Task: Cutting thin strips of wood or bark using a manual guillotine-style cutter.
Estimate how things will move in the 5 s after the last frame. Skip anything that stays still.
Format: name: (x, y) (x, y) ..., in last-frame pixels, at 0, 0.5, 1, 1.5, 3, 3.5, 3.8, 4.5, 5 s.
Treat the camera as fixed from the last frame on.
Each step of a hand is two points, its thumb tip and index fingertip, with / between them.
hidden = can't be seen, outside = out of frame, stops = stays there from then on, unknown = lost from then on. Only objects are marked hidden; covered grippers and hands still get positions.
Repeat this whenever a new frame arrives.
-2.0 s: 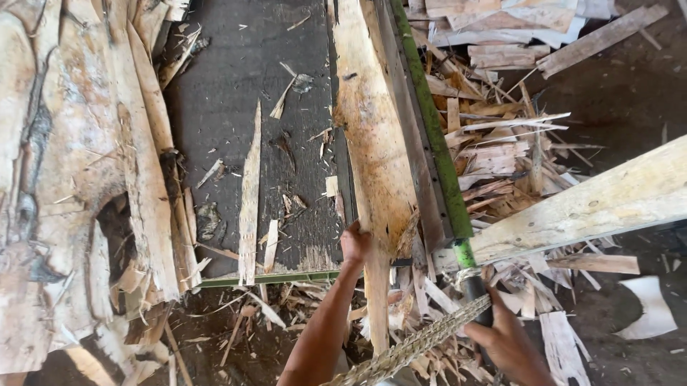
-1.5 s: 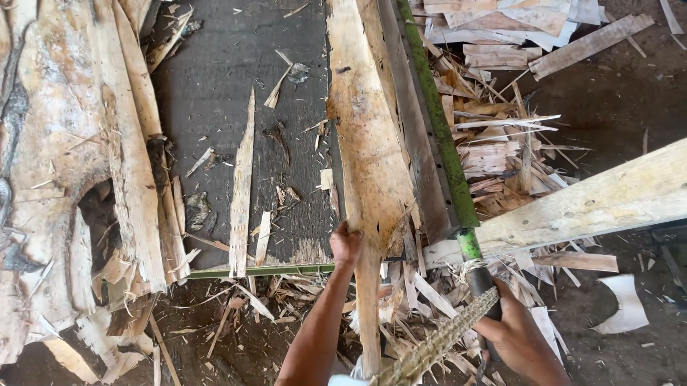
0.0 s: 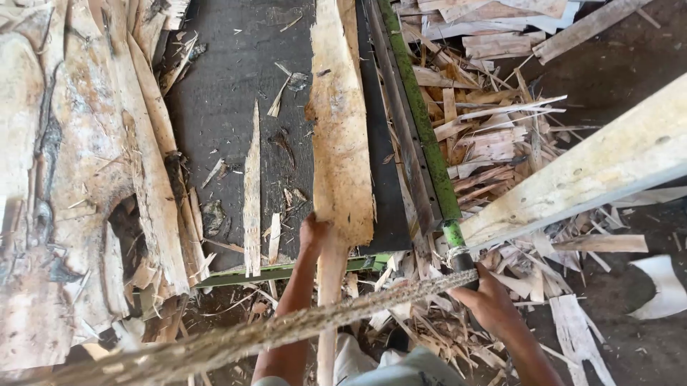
long wood veneer sheet: (341, 150) (348, 164) (329, 121) (350, 167) (320, 207) (297, 216) (278, 218) (245, 199) (308, 177)
left hand: (326, 221)/(323, 212) (331, 242)/(338, 250) (329, 194)/(344, 194) (358, 211)/(352, 209) (258, 188)/(271, 186) (229, 188)/(236, 187) (228, 188)/(243, 179) (227, 190)/(236, 183) (297, 212)/(281, 202)
right hand: (453, 290)/(459, 273) (389, 295)/(386, 292) (365, 228)/(356, 203) (413, 282)/(428, 256) unknown

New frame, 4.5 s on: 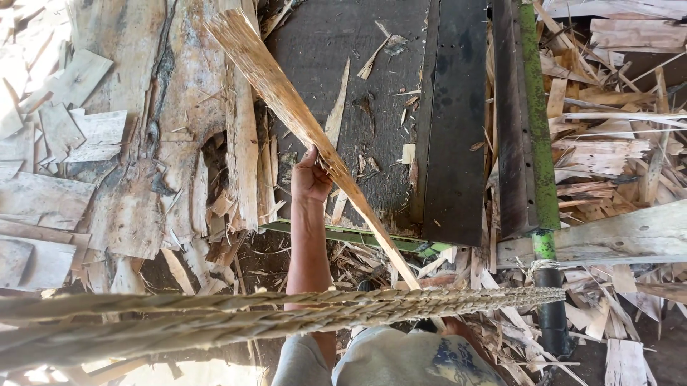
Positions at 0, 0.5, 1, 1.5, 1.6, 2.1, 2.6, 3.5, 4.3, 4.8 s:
long wood veneer sheet: (327, 161) (393, 153) (436, 157) (452, 139) (452, 134) (380, 142) (383, 155) (369, 144) (362, 141) (344, 184)
left hand: (310, 148)/(319, 143) (372, 185)/(356, 172) (422, 279)/(413, 263) (420, 233)/(416, 225) (411, 217)/(406, 206) (348, 192)/(341, 177) (392, 242)/(393, 237) (412, 275)/(408, 260) (315, 254)/(319, 247) (267, 333)/(274, 314)
right hand: (447, 344)/(451, 343) (450, 294)/(450, 288) (460, 260)/(476, 253) (462, 224)/(471, 214) (449, 224)/(472, 211) (413, 262)/(431, 235) (423, 245)/(436, 214) (405, 254)/(409, 224) (382, 255)/(379, 236) (353, 213)/(353, 212)

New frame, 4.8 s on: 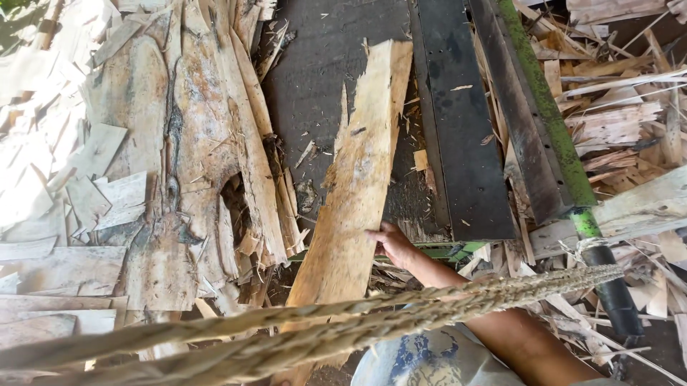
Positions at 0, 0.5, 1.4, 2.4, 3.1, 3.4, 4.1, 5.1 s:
long wood veneer sheet: (352, 204) (339, 189) (328, 196) (384, 167) (343, 168) (361, 161) (413, 166) (451, 155)
green cutter blade arm with black handle: (547, 129) (547, 129) (550, 124) (590, 110) (572, 112) (547, 120) (537, 128) (549, 130)
left hand: (305, 368)/(308, 347) (321, 346)/(317, 326) (298, 232)/(290, 222) (351, 184)/(349, 179) (332, 194)/(334, 186) (327, 161)/(328, 166) (423, 244)/(423, 243) (456, 236)/(449, 209)
right hand: (367, 230)/(367, 229) (341, 222)/(340, 220) (647, 282)/(596, 263) (623, 294)/(636, 248) (592, 284)/(615, 252) (570, 280)/(580, 260) (566, 289)/(576, 264) (572, 296)/(580, 264)

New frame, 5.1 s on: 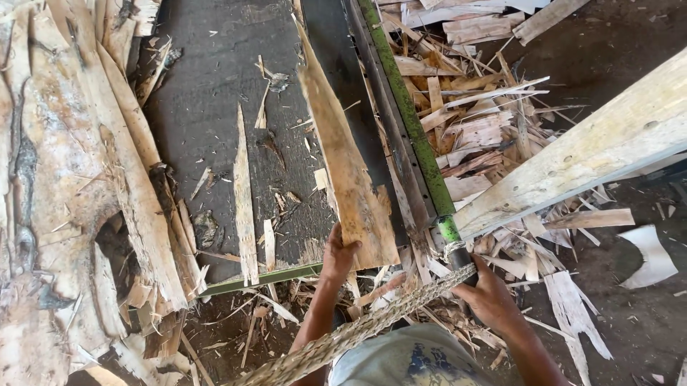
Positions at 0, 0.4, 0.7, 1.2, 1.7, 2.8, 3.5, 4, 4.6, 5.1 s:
long wood veneer sheet: (346, 166) (362, 161) (359, 155) (354, 152) (348, 156) (366, 200) (367, 196) (366, 204) (365, 195) (357, 204)
green cutter blade arm with black handle: (416, 145) (405, 142) (396, 141) (389, 164) (402, 156) (437, 174) stops
small jagged veneer offcut: hidden hidden hidden hidden (391, 217) (419, 260) (406, 263) (402, 275) hidden hidden
left hand: (358, 245)/(350, 219) (366, 239)/(356, 217) (362, 226)/(351, 205) (359, 224)/(347, 200) (348, 235)/(339, 212) (369, 278)/(366, 273) (392, 232)/(373, 212) (389, 233)/(371, 213) (386, 233)/(364, 212) (350, 273)/(319, 268)
right hand: (452, 289)/(458, 258) (450, 285)/(459, 255) (449, 289)/(459, 256) (428, 293)/(436, 271) (444, 291)/(456, 261) (411, 274)/(406, 271) (405, 281)/(405, 283) (399, 287)/(398, 286) (460, 347)/(458, 331) (465, 301)/(458, 293)

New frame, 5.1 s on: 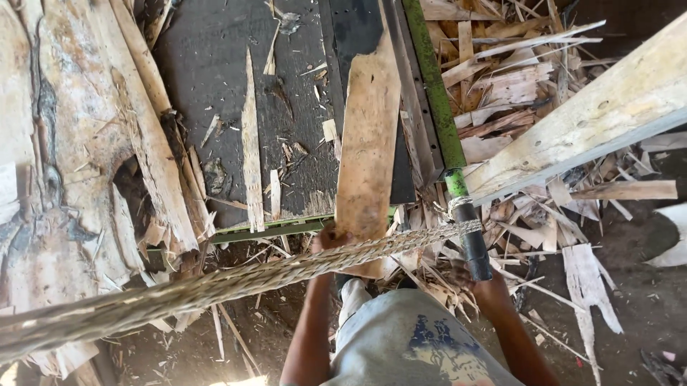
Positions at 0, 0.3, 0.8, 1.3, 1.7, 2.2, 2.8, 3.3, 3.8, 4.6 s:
long wood veneer sheet: (367, 161) (329, 178) (318, 185) (271, 154) (301, 138) (300, 137) (328, 176) (355, 189) (383, 153) (376, 109)
green cutter blade arm with black handle: (434, 96) (433, 103) (422, 104) (426, 107) (441, 94) (419, 108) (429, 96) (426, 101) (424, 100) (414, 104)
left hand: (354, 229)/(325, 222) (329, 238)/(323, 237) (285, 231)/(296, 228) (231, 178)/(231, 175) (252, 150)/(250, 148) (257, 154)/(259, 155) (282, 136)/(277, 128) (376, 243)/(367, 233) (375, 221)/(365, 198) (364, 160)/(350, 128)
right hand: (468, 267)/(464, 259) (486, 244)/(466, 230) (434, 250)/(450, 215) (441, 248)/(457, 217) (469, 255)/(467, 222) (434, 249)/(453, 221) (447, 243)/(466, 219) (450, 250)/(461, 224) (444, 249)/(459, 227) (446, 254)/(464, 217)

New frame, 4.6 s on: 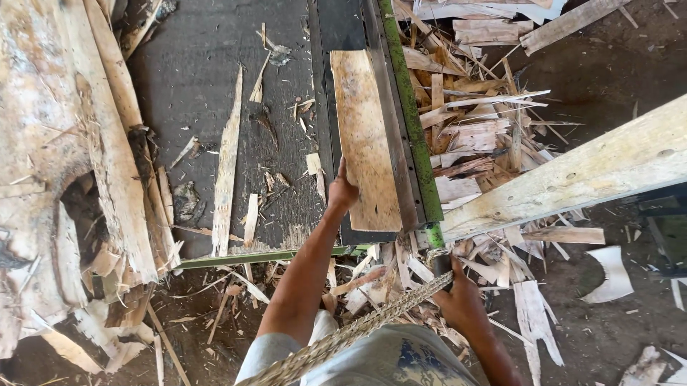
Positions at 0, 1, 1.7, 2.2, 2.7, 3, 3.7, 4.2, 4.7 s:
long wood veneer sheet: (366, 142) (359, 134) (331, 198) (277, 304) outside (90, 360) outside outside outside
green cutter blade arm with black handle: (413, 145) (402, 148) (413, 152) (382, 142) stops
left hand: (351, 191)/(338, 158) (354, 188)/(338, 156) (321, 256)/(314, 241) (251, 360)/(256, 308) outside outside outside outside outside
right hand: (437, 294)/(453, 256) (415, 285)/(427, 265) (424, 284)/(436, 265) (367, 298)/(389, 261) (285, 289)/(278, 279) (230, 340)/(233, 338) (108, 315)/(109, 299) (72, 296)/(73, 292) (76, 328)/(83, 321)

